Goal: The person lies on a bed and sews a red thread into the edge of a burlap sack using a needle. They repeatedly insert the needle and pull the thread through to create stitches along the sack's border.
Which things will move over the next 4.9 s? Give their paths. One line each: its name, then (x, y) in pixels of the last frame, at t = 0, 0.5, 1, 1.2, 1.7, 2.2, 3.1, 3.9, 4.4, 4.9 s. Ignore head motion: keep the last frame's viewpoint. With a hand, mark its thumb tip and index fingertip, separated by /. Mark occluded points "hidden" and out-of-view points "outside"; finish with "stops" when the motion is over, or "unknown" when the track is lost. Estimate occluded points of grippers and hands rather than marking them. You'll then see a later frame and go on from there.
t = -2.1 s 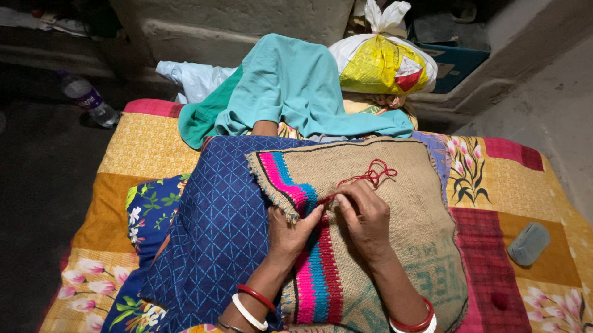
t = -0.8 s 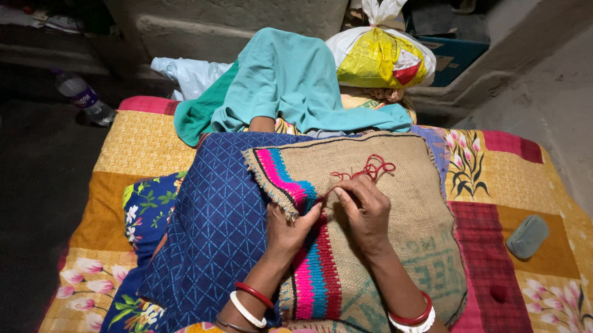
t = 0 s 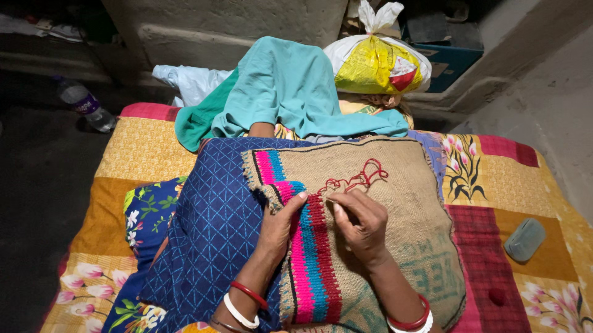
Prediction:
sewing needle: (331, 201) (334, 188) (325, 213) (318, 212) stops
left hand: (301, 196)/(300, 186) (302, 195)/(301, 186) (305, 198)/(301, 190) (307, 196)/(302, 192) (307, 198)/(303, 195) (305, 198)/(300, 191) (307, 199)/(302, 192) (305, 197)/(301, 190) (307, 199)/(303, 194) (308, 200)/(306, 199)
right hand: (337, 203)/(331, 195) (351, 202)/(333, 188) (330, 214)/(324, 213) (324, 219)/(318, 216) (325, 214)/(318, 213) (321, 213)/(317, 214) (324, 212)/(319, 213) (323, 214)/(320, 214) (326, 212)/(321, 211) (321, 211)/(318, 212)

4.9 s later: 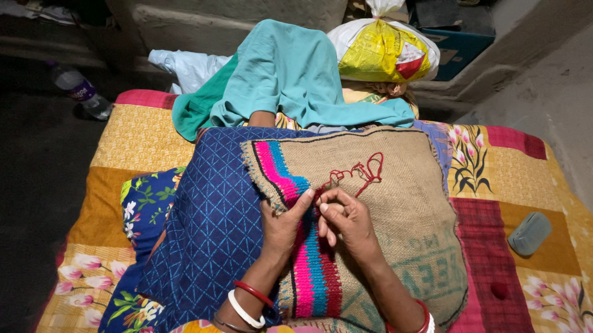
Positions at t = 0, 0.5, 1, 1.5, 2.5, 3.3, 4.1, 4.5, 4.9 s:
red thread: (361, 172) (363, 172) (362, 171) (361, 170) (362, 170) (357, 194) (349, 176) (351, 187) (393, 179)
sewing needle: (318, 203) (315, 203) (314, 203) (313, 200) (314, 182) hidden hidden hidden hidden
left hand: (310, 193)/(307, 192) (306, 191)/(298, 182) (308, 190)/(301, 182) (309, 190)/(302, 184) (312, 195)/(308, 183) (317, 202)/(312, 193) (317, 201)/(313, 189) (321, 206)/(313, 197) (319, 200)/(309, 197)
right hand: (323, 205)/(320, 205) (318, 208)/(316, 205) (317, 212)/(316, 205) (316, 210)/(315, 205) (325, 193)/(327, 176) (447, 213)/(445, 206) (327, 197)/(329, 188) (380, 185)/(377, 189) (483, 174)/(504, 157)

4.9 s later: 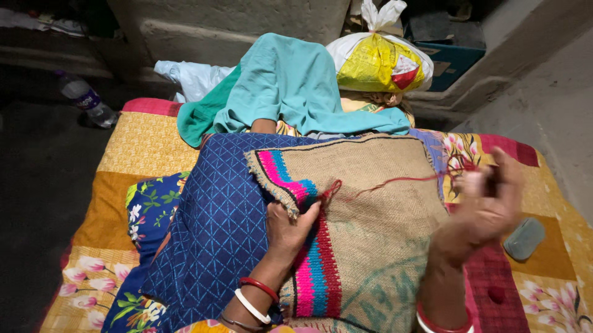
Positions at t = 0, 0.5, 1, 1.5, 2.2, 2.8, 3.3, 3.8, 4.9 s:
red thread: (389, 181) (349, 177) (348, 182) (366, 188) (359, 189) (347, 177) (347, 181) (356, 186) (354, 186)
left hand: (319, 203)/(309, 200) (318, 202)/(308, 196) (318, 203)/(311, 193) (317, 202)/(311, 194) (309, 194)/(305, 188) (306, 193)/(304, 187) (304, 191)/(302, 188) (304, 190)/(300, 186) (305, 191)/(301, 191)
right hand: (473, 177)/(492, 160) (330, 201)/(333, 192) (352, 195)/(351, 200) (399, 193)/(402, 193) (401, 162)/(404, 143) (320, 196)/(319, 187) (326, 203)/(327, 199) (390, 185)/(396, 162) (322, 212)/(317, 211)

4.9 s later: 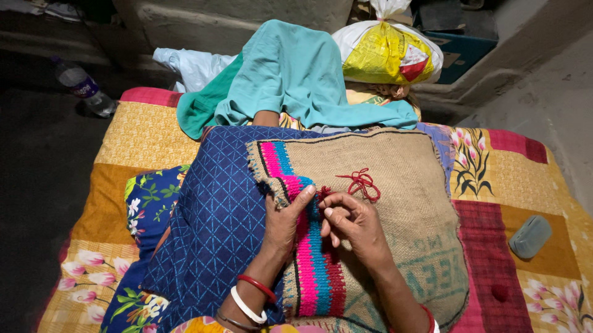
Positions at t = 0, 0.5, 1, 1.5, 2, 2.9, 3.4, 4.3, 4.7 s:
red thread: (361, 184) (361, 184) (360, 184) (360, 184) (331, 196) (355, 198) (358, 183) (400, 178) (396, 178)
sewing needle: (323, 209) (324, 205) (321, 203) (320, 202) (325, 188) hidden hidden hidden hidden
left hand: (311, 189)/(307, 189) (312, 191)/(309, 189) (308, 189)/(302, 184) (312, 191)/(307, 183) (326, 203)/(321, 193) (324, 202)/(317, 197) (324, 203)/(317, 199) (327, 201)/(319, 196) (326, 202)/(320, 193)
right hand: (328, 210)/(322, 209) (330, 207)/(323, 205) (327, 208)/(322, 204) (327, 216)/(327, 201) (338, 188)/(334, 181) (420, 193)/(411, 189) (345, 198)/(346, 195) (358, 199)/(357, 182) (349, 199)/(347, 199)

